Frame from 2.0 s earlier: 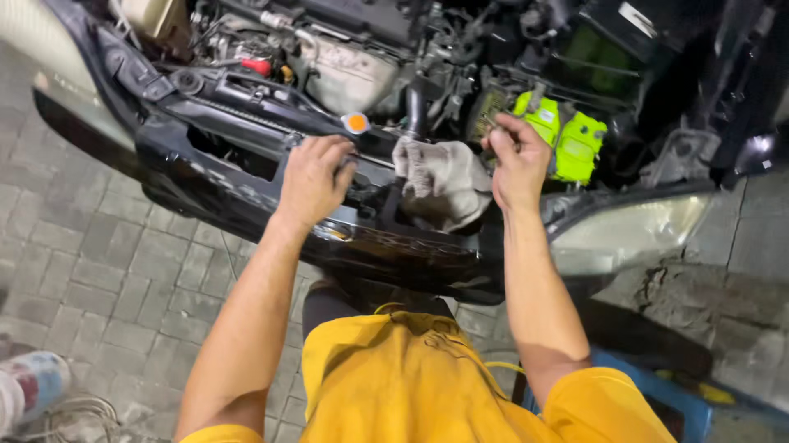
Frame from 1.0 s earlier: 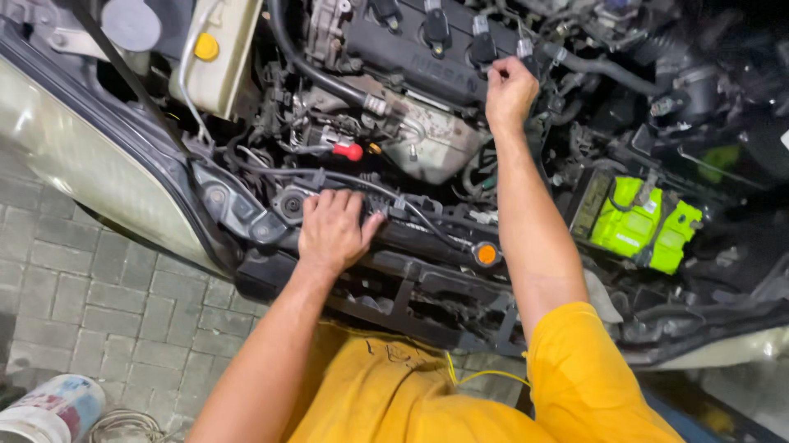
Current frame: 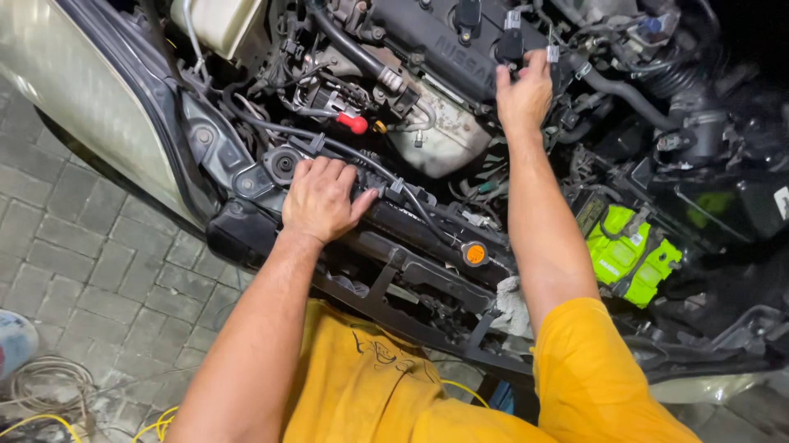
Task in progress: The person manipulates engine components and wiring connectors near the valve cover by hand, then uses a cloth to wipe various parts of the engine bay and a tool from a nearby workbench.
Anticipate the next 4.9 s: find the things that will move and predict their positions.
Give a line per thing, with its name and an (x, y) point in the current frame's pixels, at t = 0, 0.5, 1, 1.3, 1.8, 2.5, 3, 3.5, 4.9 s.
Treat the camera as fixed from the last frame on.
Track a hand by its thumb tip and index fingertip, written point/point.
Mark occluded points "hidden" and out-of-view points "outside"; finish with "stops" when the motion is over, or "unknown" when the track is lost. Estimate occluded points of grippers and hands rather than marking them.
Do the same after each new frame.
right hand: (503, 69)/(525, 60) (501, 64)/(524, 71) (509, 62)/(515, 74) (514, 72)/(516, 52) (501, 62)/(525, 63) (510, 73)/(514, 58) (505, 71)/(520, 55) (502, 64)/(522, 69) (508, 65)/(512, 74)

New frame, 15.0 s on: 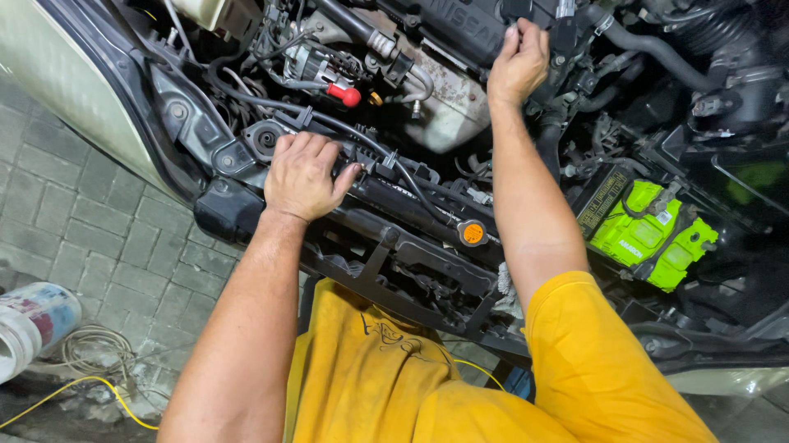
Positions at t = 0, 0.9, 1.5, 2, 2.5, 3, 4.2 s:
left hand: (359, 165)/(334, 157) (352, 159)/(330, 153) (368, 159)/(346, 151) (404, 186)/(402, 156) (616, 390)/(653, 383) (723, 442)/(729, 398) outside/(752, 418)
right hand: (513, 31)/(518, 22) (512, 107)/(535, 88) (525, 272)/(544, 265) (523, 296)/(547, 301) (620, 426)/(633, 429) outside outside

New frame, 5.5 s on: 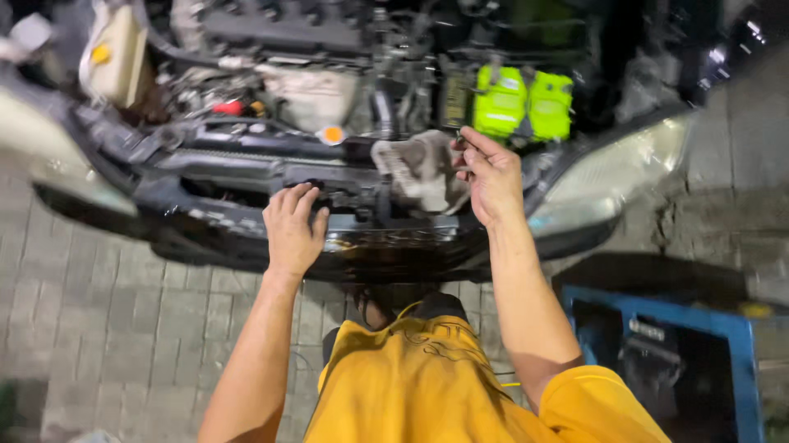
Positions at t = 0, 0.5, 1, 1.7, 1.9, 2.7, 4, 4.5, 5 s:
small metal bolt: (460, 139) (337, 86) (301, 52) (295, 15) (297, 15) hidden (279, 12) (283, 12) hidden
left hand: (326, 212)/(317, 190) (257, 222)/(246, 210) (221, 155)/(212, 141) (202, 127)/(179, 108) (205, 128)/(182, 113) (203, 127)/(184, 117) (194, 122)/(176, 115) stops
right hand: (466, 153)/(464, 132) (348, 91)/(339, 72) (304, 60)/(304, 41) (298, 16)/(294, 8) (301, 12)/(298, 6) (277, 9)/(290, 11) (270, 13)/(285, 16) (277, 13)/(285, 16) (281, 14)/(283, 14)

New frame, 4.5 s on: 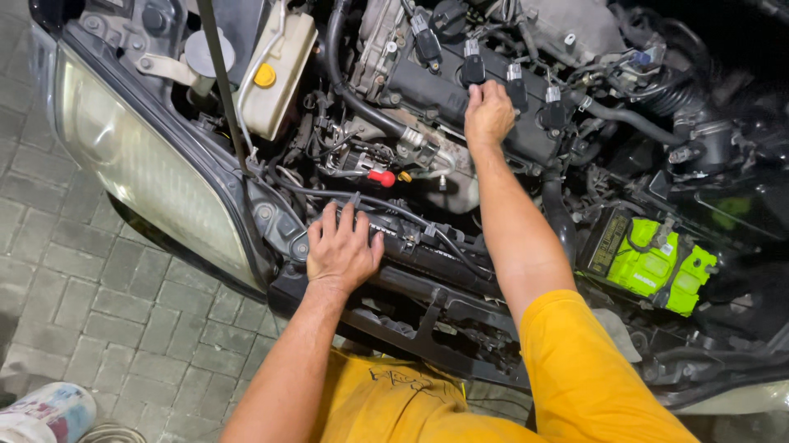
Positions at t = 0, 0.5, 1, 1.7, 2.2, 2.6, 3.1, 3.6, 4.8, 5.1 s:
right hand: (473, 86)/(481, 94) (477, 90)/(479, 90) (475, 88)/(481, 90) (474, 88)/(485, 82) (475, 90)/(484, 77) (474, 87)/(485, 84) (475, 82)/(489, 76) (475, 82)/(487, 78) (473, 79)/(483, 87) (476, 81)/(480, 85)

